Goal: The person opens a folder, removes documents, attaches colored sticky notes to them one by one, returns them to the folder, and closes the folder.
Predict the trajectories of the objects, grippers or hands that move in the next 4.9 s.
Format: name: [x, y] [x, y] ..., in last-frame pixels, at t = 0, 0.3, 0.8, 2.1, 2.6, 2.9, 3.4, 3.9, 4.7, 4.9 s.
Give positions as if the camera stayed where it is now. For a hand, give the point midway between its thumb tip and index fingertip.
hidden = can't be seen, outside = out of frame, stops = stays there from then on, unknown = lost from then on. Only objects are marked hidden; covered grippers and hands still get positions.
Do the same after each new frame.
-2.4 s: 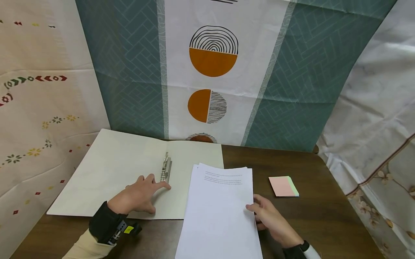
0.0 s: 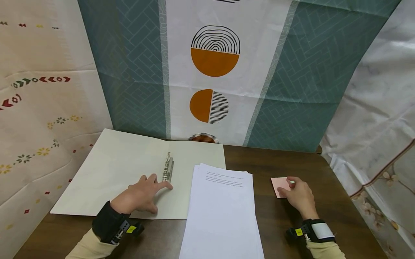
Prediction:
pink sticky note: [280, 186] [279, 185] [280, 185] [289, 185] [285, 186] [279, 184] [265, 186] [255, 187] [244, 189] [243, 189]
left hand: [162, 201] [162, 201] [162, 201] [165, 199] [167, 197] [179, 193] [193, 191] [202, 189] [207, 189] [208, 190]
right hand: [283, 183] [282, 186] [282, 185] [289, 189] [283, 191] [276, 188] [259, 189] [249, 190] [238, 193] [236, 194]

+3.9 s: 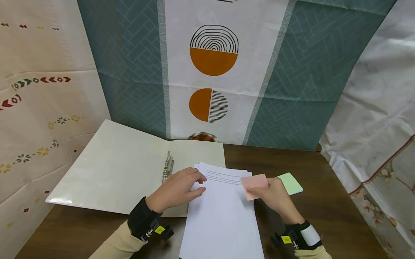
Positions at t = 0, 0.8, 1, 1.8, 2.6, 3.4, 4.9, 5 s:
pink sticky note: [254, 185] [243, 187] [242, 187] [229, 193] [215, 172] [222, 178] [224, 175] [224, 174]
left hand: [202, 187] [207, 187] [207, 188] [223, 197] [204, 176] [211, 181] [211, 178] [211, 175]
right hand: [249, 189] [237, 191] [235, 191] [224, 200] [234, 181] [230, 181] [232, 177] [232, 175]

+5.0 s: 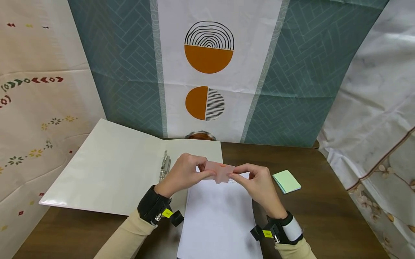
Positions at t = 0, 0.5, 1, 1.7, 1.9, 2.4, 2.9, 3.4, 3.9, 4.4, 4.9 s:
pink sticky note: [221, 173] [218, 163] [220, 167] [228, 164] [230, 164] [233, 164] [240, 158] [244, 157] stops
pink sticky note: [212, 169] [215, 163] [214, 164] [213, 166] [213, 163] [212, 162] [202, 154] [182, 147] [177, 176] [171, 194] [169, 193]
left hand: [208, 175] [210, 169] [222, 183] [210, 174] [210, 173] [205, 168] [192, 158] [173, 153] [170, 178] [165, 192] [159, 191]
right hand: [229, 174] [229, 170] [220, 174] [230, 165] [233, 165] [237, 165] [246, 161] [250, 160] stops

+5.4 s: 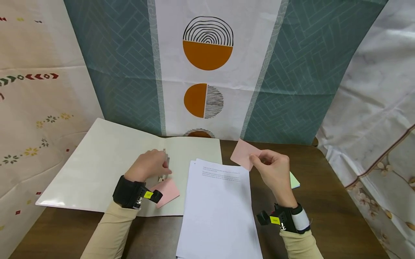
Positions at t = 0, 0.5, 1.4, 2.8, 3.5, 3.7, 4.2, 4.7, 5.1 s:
pink sticky note: [244, 155] [248, 149] [241, 151] [217, 164] [221, 177] [222, 177] [222, 179] [214, 178] [216, 194]
left hand: [166, 174] [182, 154] [196, 156] [203, 159] [214, 166] [215, 169] [211, 165] [208, 163] [214, 175]
right hand: [250, 158] [254, 154] [247, 155] [232, 159] [233, 169] [233, 169] [233, 171] [235, 164] [225, 183]

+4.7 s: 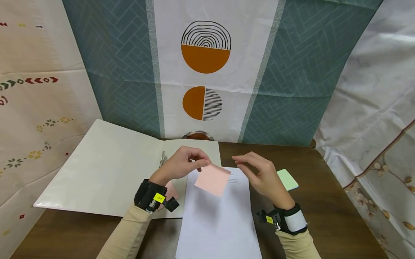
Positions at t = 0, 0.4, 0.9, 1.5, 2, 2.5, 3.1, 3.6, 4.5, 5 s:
pink sticky note: [213, 179] [215, 195] [217, 176] [226, 183] [221, 188] [219, 175] [219, 194] [218, 205] stops
left hand: [207, 165] [213, 177] [208, 167] [223, 182] [219, 175] [210, 164] [209, 182] [206, 195] stops
right hand: [234, 165] [223, 184] [230, 182] [228, 187] [229, 179] [233, 177] [230, 188] [228, 200] [218, 194] [225, 198]

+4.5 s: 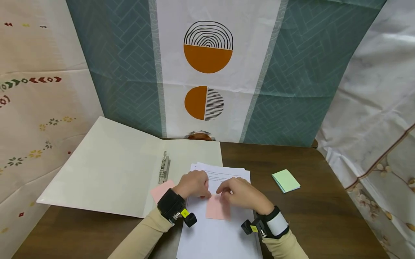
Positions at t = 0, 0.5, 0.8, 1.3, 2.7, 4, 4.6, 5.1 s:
right hand: [219, 194] [226, 198] [226, 197] [226, 200] [227, 201] [282, 177] [282, 183] [284, 177]

